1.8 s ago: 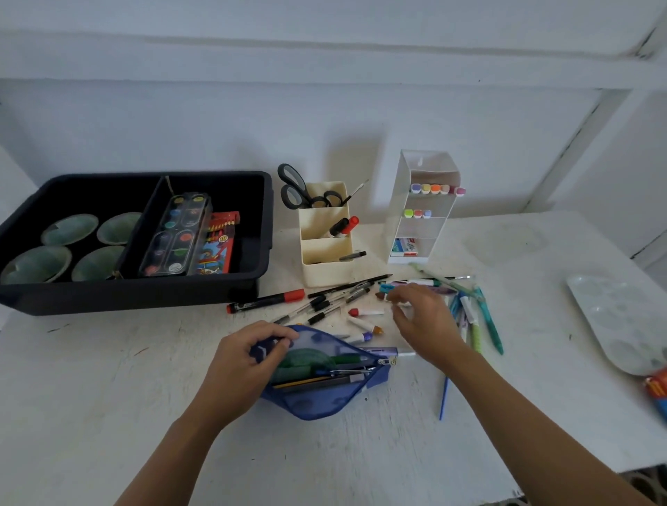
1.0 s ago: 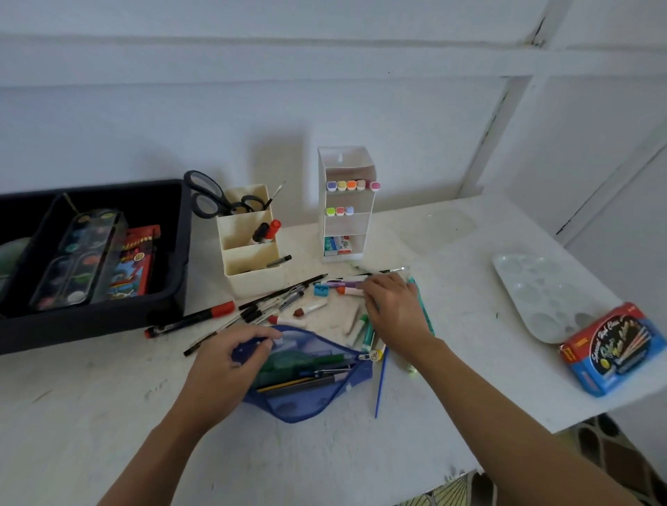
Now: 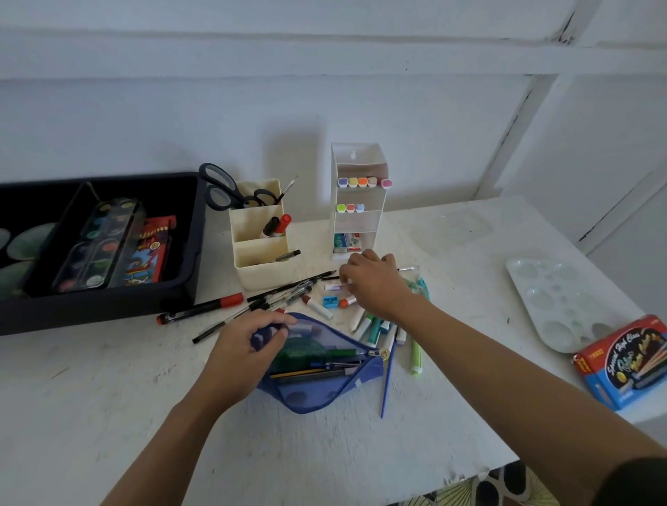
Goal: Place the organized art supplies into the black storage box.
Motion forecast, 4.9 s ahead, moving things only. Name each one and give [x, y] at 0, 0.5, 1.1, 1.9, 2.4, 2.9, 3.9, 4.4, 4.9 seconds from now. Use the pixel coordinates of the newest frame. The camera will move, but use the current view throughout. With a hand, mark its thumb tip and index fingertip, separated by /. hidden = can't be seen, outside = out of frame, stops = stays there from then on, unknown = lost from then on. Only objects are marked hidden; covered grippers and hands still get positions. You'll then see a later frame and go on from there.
blue zippered pencil pouch: [315, 364] [301, 378] [305, 360] [321, 357] [324, 348] [321, 351] [322, 354] [308, 353] [297, 352]
purple and white pen: [337, 287] [279, 316] [311, 354] [311, 354] [311, 354] [311, 354] hidden hidden hidden
small light blue sharpener: [330, 303] [330, 303] [329, 303] [331, 377] stops
teal pen: [422, 287] [422, 287] [422, 287] [422, 287] [432, 306] [424, 309] [340, 372] stops
light blue and white marker: hidden [395, 305] [395, 305] [395, 305] [395, 305] hidden hidden [381, 301] [370, 283]
left hand: [279, 329]/[297, 323] [260, 354]/[284, 324] [245, 353]/[283, 328] [260, 349]/[298, 324] [263, 335]/[302, 314] [264, 344]/[301, 321] [264, 349]/[299, 323] [246, 344]/[282, 324] [233, 337]/[272, 325]
right hand: [345, 282]/[342, 277] [284, 323]/[281, 322] [334, 304]/[321, 292] [380, 304]/[371, 296] [432, 318]/[433, 303] [405, 315]/[408, 289] [396, 314]/[377, 301] [385, 301]/[375, 291] [375, 286]/[366, 274]

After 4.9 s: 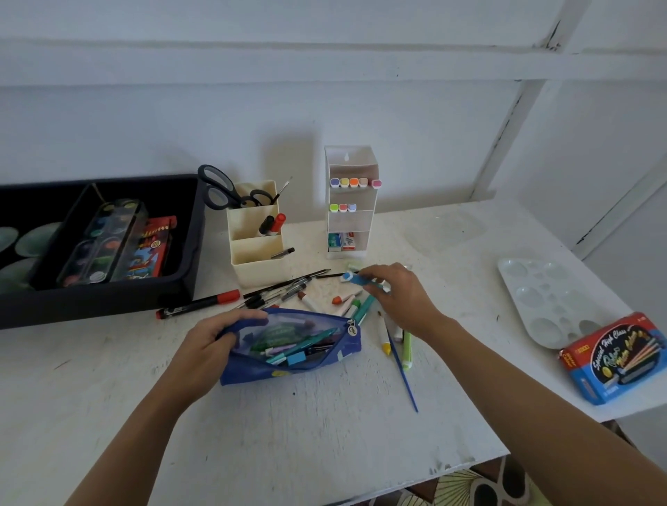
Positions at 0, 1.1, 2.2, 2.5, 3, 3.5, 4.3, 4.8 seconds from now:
blue zippered pencil pouch: [290, 345] [302, 346] [274, 349] [271, 359] [240, 373] [229, 372] [211, 388] [169, 395]
left hand: [228, 330]/[265, 319] [239, 329]/[280, 320] [211, 329]/[247, 319] [267, 324]/[266, 322] [306, 372]/[295, 374] [279, 379]/[286, 374] [135, 387]/[143, 376] [78, 374]/[101, 368]
right hand: [367, 283]/[359, 272] [392, 302]/[391, 296] [339, 352]/[319, 319] [300, 345]/[296, 328] [299, 374]/[290, 358] [294, 375]/[287, 360] [285, 378]/[279, 370] [235, 396]/[223, 375]

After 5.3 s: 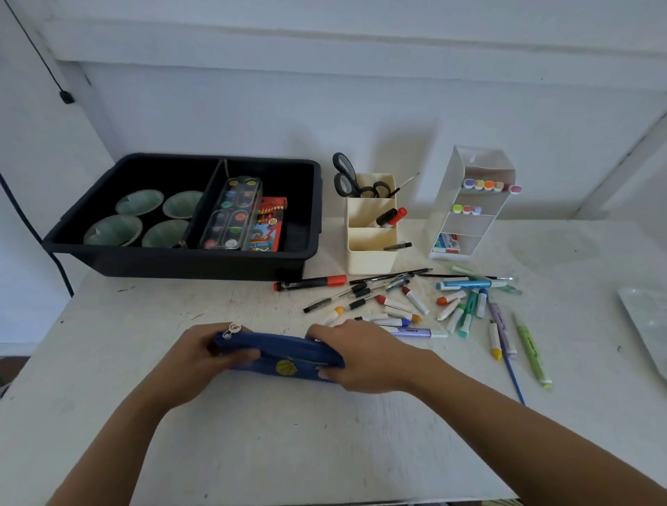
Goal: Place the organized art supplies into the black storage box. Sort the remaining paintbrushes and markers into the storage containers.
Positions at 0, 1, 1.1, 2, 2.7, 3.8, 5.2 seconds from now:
blue zippered pencil pouch: [281, 356] [289, 241] [293, 228] [294, 191] [297, 214] stops
black and clear ballpoint pen: [327, 300] [327, 300] [327, 300] [327, 300] [327, 300] [340, 296] [349, 243]
black and clear ballpoint pen: [377, 288] hidden hidden hidden hidden [363, 285] [412, 239]
left hand: [251, 352]/[258, 343] [266, 218]/[246, 187] [271, 203]/[248, 177] [266, 233]/[277, 240] [306, 273]/[317, 268] [339, 302]/[339, 294] [359, 248]/[363, 239]
right hand: [317, 368]/[306, 343] [288, 250]/[296, 227] [298, 231]/[299, 207] [280, 224]/[284, 215] [361, 287]/[351, 280] [370, 296]/[362, 286] [409, 219]/[408, 217]

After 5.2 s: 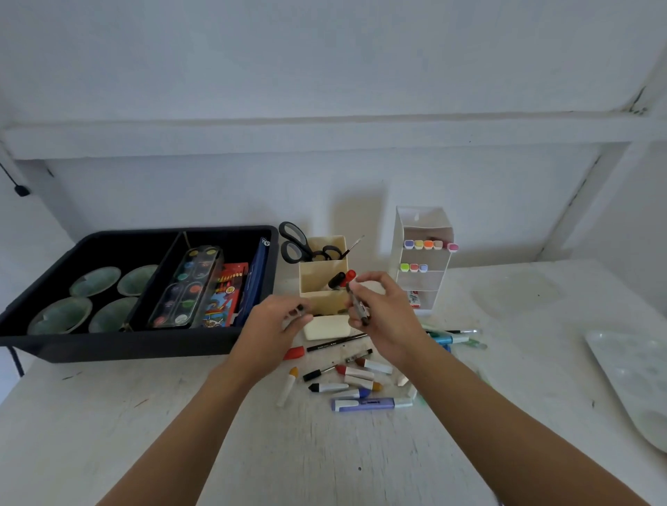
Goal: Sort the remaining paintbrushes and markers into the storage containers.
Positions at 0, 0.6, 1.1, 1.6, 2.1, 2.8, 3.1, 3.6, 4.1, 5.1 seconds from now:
black and clear ballpoint pen: [295, 312] [300, 291] [301, 308] [301, 308] [301, 308] [304, 306] [308, 303] [303, 304] [311, 294] [344, 304]
black and clear ballpoint pen: [357, 304] [323, 308] hidden hidden hidden hidden hidden hidden hidden hidden
black and clear ballpoint pen: [333, 366] [333, 366] [333, 366] [336, 359] [348, 293] [354, 306] [326, 301] [334, 296] [331, 304] [350, 306]
left hand: [307, 316]/[312, 305] [310, 310]/[312, 297] [304, 350]/[297, 347] [319, 365]/[324, 357] [311, 311]/[289, 280] [317, 314]/[309, 284] [320, 310]/[314, 285] [305, 313]/[312, 299] [320, 315]/[317, 288] [333, 315]/[341, 303]
right hand: [352, 284]/[351, 281] [335, 299]/[321, 301] [364, 349]/[358, 345] [366, 343]/[359, 343] [382, 280]/[381, 275] [335, 308]/[346, 290] [317, 305]/[318, 293] [334, 297]/[329, 288] [324, 310]/[318, 286] [407, 337]/[405, 326]

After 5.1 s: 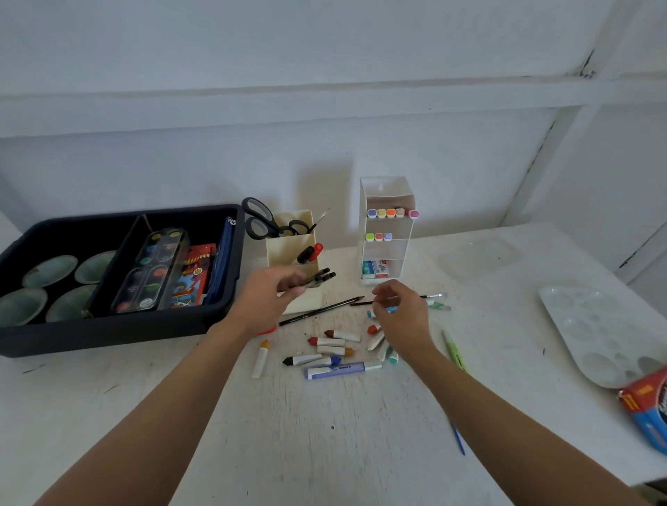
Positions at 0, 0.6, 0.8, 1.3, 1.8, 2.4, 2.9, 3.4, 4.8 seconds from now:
thin black paintbrush: [401, 299] [401, 299] [401, 299] [401, 299] [394, 297] [408, 299] [375, 299] [327, 266] [326, 186]
black pencil: [321, 310] [321, 310] [321, 310] [321, 310] [353, 298] [318, 323] [313, 327] stops
pale green pen: [436, 306] [436, 306] [436, 306] [405, 292] [417, 293] stops
left hand: [302, 289]/[309, 277] [330, 336]/[333, 333] [349, 369]/[356, 344] [341, 319]/[348, 301] [330, 318]/[334, 313] [288, 339]/[296, 322] [286, 335]/[291, 317] [309, 314]/[316, 310] [291, 216]/[287, 218]
right hand: [376, 305]/[373, 294] [392, 343]/[390, 336] [429, 349]/[430, 336] [410, 303]/[408, 293] [364, 307]/[365, 308] [347, 316]/[349, 316] [342, 305]/[332, 300] [340, 242]/[335, 244] [325, 192]/[321, 200]

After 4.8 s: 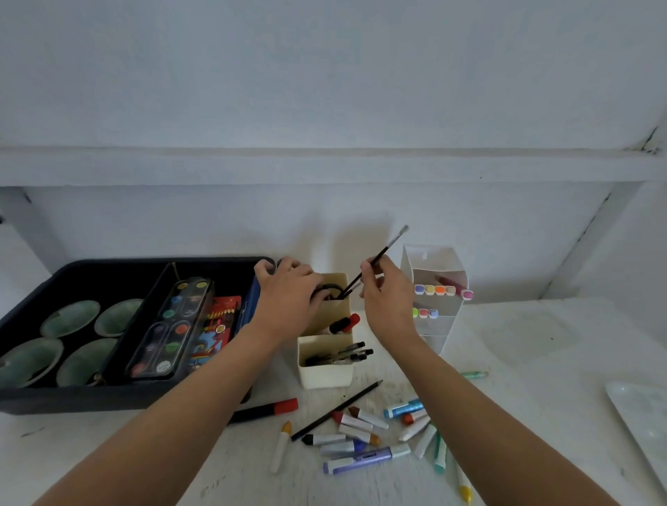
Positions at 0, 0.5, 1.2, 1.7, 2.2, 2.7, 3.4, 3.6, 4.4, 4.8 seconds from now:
thin black paintbrush: [374, 261] [350, 276] [310, 281] stops
black marker with red cap: [261, 411] [261, 411] [261, 411] [268, 410] [294, 379] [306, 304] [315, 320] [311, 323] stops
left hand: [328, 283]/[323, 282] [315, 283]/[311, 281] [295, 324]/[295, 315] [260, 415]/[268, 386] [291, 397]/[296, 379] [313, 311]/[315, 305] [326, 331]/[330, 314] [323, 330]/[327, 312] [341, 445]/[348, 437] [345, 471]/[353, 447]
right hand: [367, 261]/[362, 269] [350, 282]/[348, 280] [359, 332]/[355, 326] [355, 401]/[354, 404] [368, 377]/[365, 378] [355, 314]/[359, 305] [331, 320]/[323, 307] [328, 315]/[323, 308] [387, 427]/[380, 423] [474, 451]/[469, 439]

